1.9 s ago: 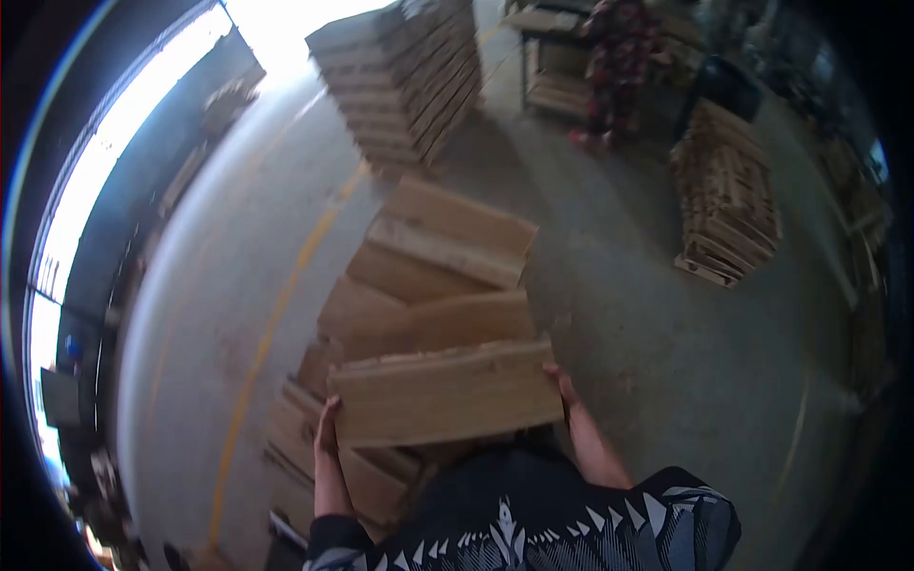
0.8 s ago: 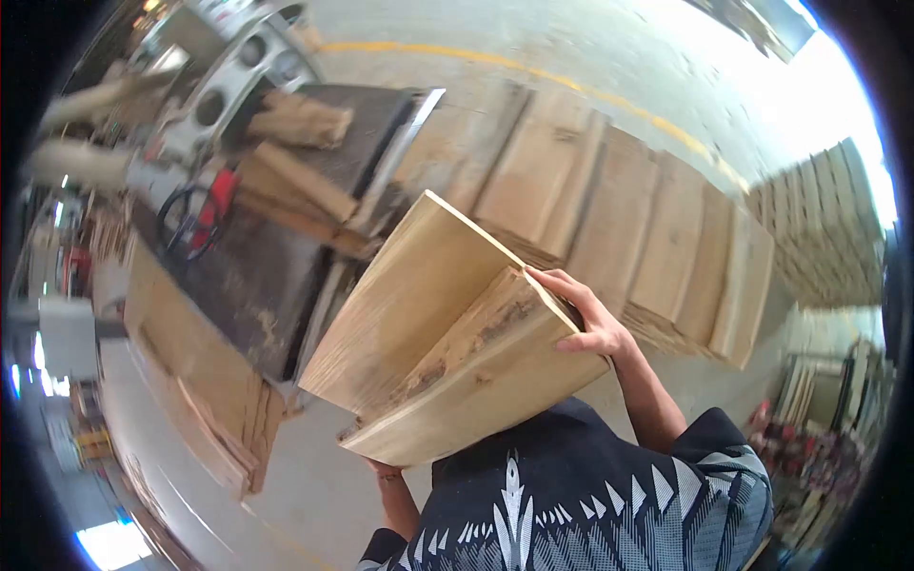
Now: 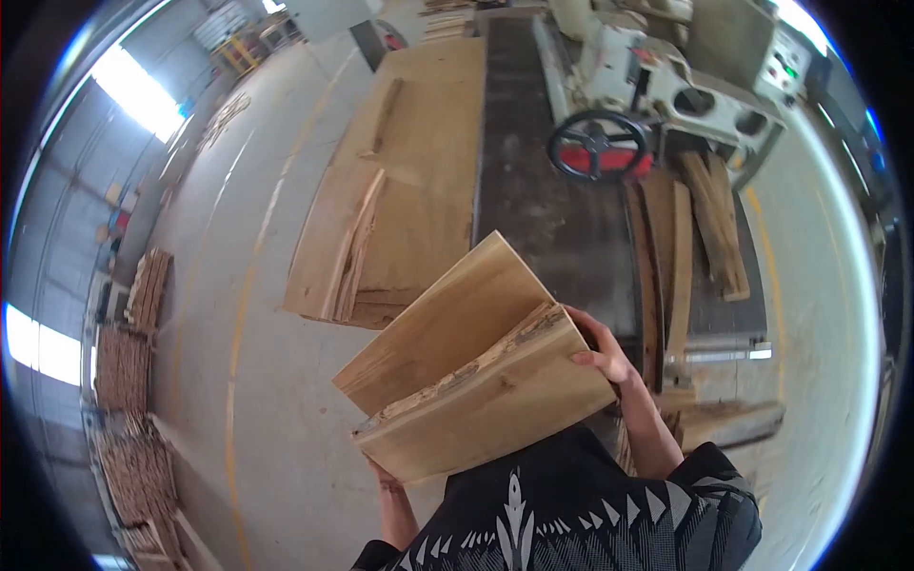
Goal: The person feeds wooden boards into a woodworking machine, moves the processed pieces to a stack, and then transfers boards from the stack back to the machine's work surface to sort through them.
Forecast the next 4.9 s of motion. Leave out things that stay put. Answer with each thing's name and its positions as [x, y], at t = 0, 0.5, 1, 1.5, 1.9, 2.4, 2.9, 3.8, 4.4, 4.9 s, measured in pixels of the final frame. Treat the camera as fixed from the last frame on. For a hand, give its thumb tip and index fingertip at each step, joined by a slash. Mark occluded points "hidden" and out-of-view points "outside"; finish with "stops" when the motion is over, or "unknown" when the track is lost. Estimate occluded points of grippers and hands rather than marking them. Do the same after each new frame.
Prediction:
bundle of wide bark-edged boards: [478, 385] [447, 318] [444, 293] [415, 235] [425, 228] [441, 231] [431, 236] [429, 233] [442, 231] [379, 228]
small stack of wide reddish boards: [331, 243] [331, 243] [331, 243] [331, 243] [331, 243] [331, 243] [324, 235] [334, 244] [361, 230] [313, 229]
left hand: [359, 441]/[385, 419] [378, 413]/[394, 393] [377, 382]/[395, 359] [374, 324]/[402, 318] [266, 299]/[273, 304] [285, 286]/[295, 283] [279, 278]/[290, 284] [301, 217]/[305, 209] [327, 206]/[339, 200] [291, 221]/[307, 227]
right hand: [576, 359]/[564, 305] [457, 209]/[460, 219] [497, 275]/[516, 254] [443, 210]/[460, 194] [431, 199]/[450, 191] [438, 197]/[452, 195] [440, 199]/[455, 196] [437, 200]/[453, 194] [458, 196]/[451, 201] [399, 219]/[407, 208]

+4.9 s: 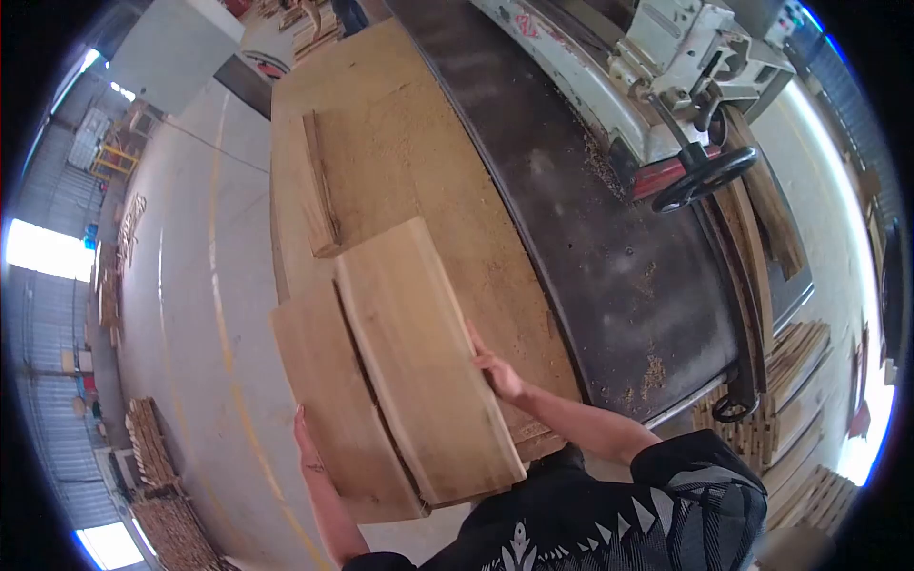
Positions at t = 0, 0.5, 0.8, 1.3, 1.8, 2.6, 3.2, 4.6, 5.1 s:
bundle of wide bark-edged boards: [426, 360] [396, 381] [416, 370] [424, 385] stops
small stack of wide reddish boards: [340, 407] [322, 434] [333, 419] stops
narrow split wood strip: hidden hidden hidden hidden [790, 334] [790, 334] [790, 334] [790, 334] [790, 377]
left hand: [300, 408]/[322, 398] [287, 429]/[307, 416] [292, 421]/[303, 405] [294, 421]/[310, 407] [421, 467]/[394, 434] [747, 476]/[751, 470] [828, 385]/[828, 380] [784, 406]/[782, 390] [804, 439]/[800, 425]
right hand: [475, 361]/[462, 328] [426, 362]/[408, 358] [457, 351]/[434, 353] [457, 380]/[439, 375] [571, 492]/[551, 485] [626, 536]/[621, 532] [763, 500]/[753, 495] [831, 362]/[829, 360] [827, 380]/[836, 372]

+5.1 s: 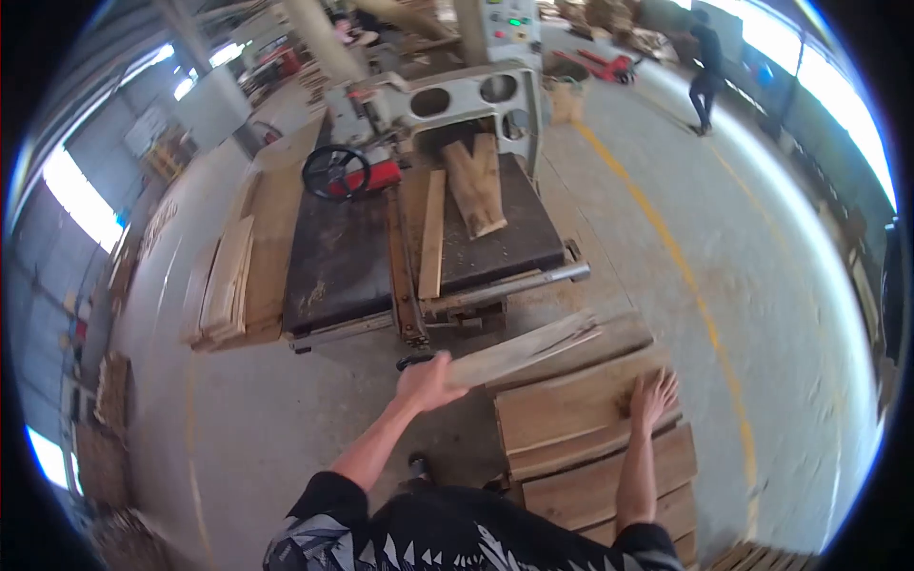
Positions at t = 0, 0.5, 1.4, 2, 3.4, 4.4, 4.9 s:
narrow split wood strip: [517, 351] [325, 380] [247, 139] hidden hidden hidden hidden
bundle of boards with a knotted plank and a grey plank: [578, 410] [578, 410] [578, 410] [578, 410] [549, 408] [543, 403] [508, 400]
left hand: [464, 392]/[446, 364] [327, 446]/[306, 442] [332, 261]/[359, 249] [445, 410]/[452, 402] [473, 428]/[480, 428] [472, 390]/[476, 396] [427, 384]/[433, 388]
right hand: [642, 379]/[667, 370] [582, 415]/[606, 406] [481, 453]/[509, 444] [606, 412]/[630, 401] [622, 382]/[632, 390] [621, 377]/[628, 375] [590, 390]/[595, 387]

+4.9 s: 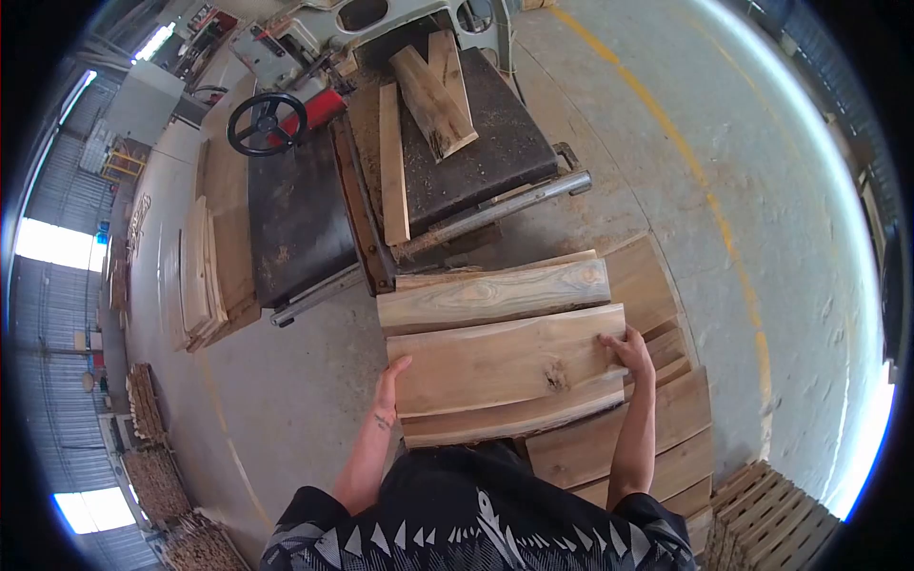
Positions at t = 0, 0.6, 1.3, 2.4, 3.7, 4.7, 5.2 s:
bundle of boards with a knotted plank and a grey plank: [507, 357] [485, 368] [477, 359] [267, 322] [200, 253] stops
left hand: [409, 359]/[420, 355] [388, 384]/[389, 375] [376, 389]/[382, 379] [201, 394]/[213, 382] [146, 321]/[140, 316] [194, 346]/[197, 325] [325, 426]/[349, 414]
right hand: [602, 334]/[607, 328] [575, 326]/[581, 318] [575, 324]/[575, 318] [235, 282]/[252, 271] [195, 253]/[199, 238] [337, 428]/[346, 433] [389, 469]/[390, 466]

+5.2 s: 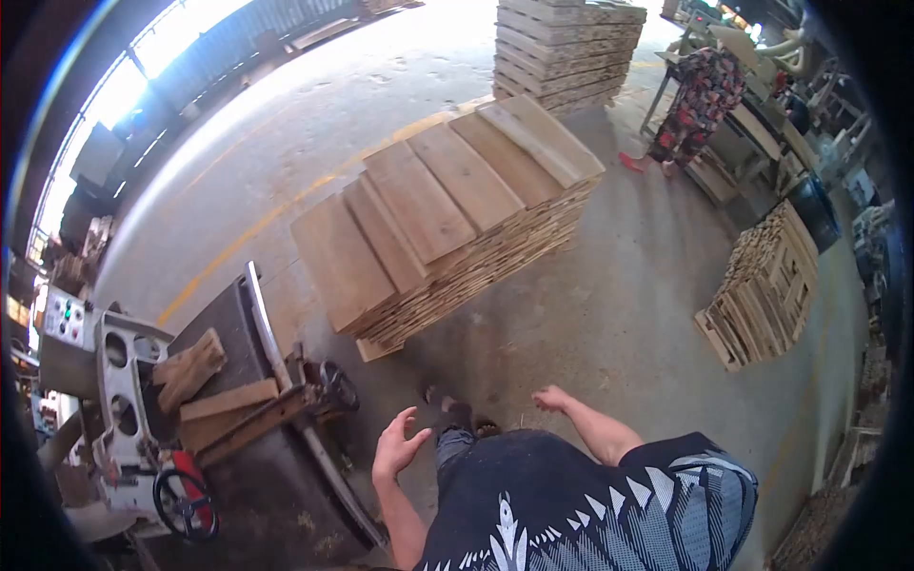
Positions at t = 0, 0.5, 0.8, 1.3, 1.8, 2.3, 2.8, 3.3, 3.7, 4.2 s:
few brown boards held together: [418, 200] [418, 200] [418, 200] [418, 200] [418, 200] [418, 200] [414, 197] [402, 178] [421, 184] [424, 222]
left hand: [430, 433]/[412, 410] [420, 281]/[403, 272] [432, 244]/[403, 251] [424, 227]/[401, 253] [430, 229]/[411, 250] [432, 241]/[411, 264] [433, 216]/[427, 236] [425, 193]/[400, 204] [459, 192]/[428, 193] [440, 215]/[408, 216]
right hand: [531, 395]/[532, 399] [539, 341]/[542, 345] [549, 211]/[554, 204] [553, 163]/[564, 140] stops

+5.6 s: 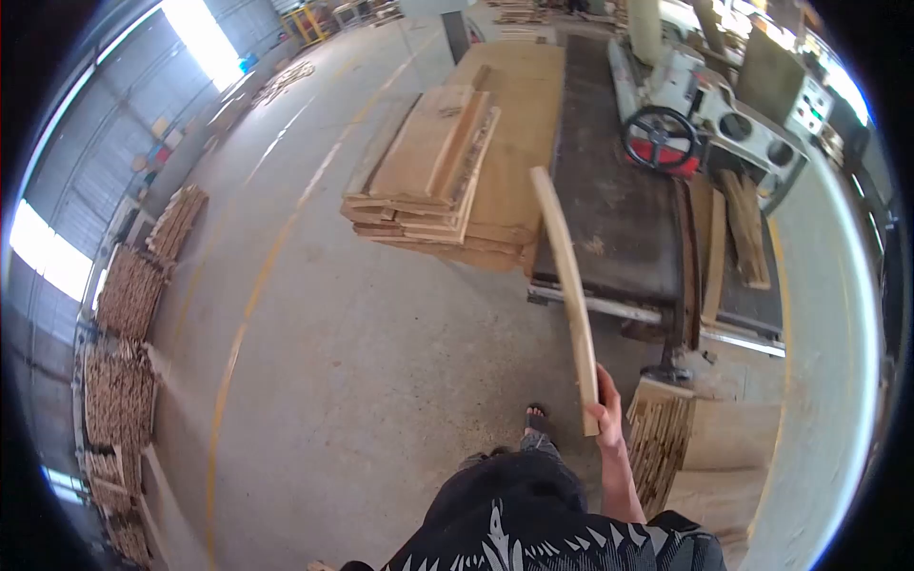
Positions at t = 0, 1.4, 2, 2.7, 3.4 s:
few brown boards held together: hidden [327, 394] [318, 293] [306, 264] [366, 119]
left hand: [433, 526]/[432, 521] [320, 401]/[316, 402] [268, 328]/[266, 309] [254, 319]/[252, 297] [315, 129]/[321, 116]
right hand: [590, 406]/[595, 365] [332, 256]/[328, 262] [343, 290]/[332, 295] [320, 249]/[306, 250] [368, 95]/[393, 85]

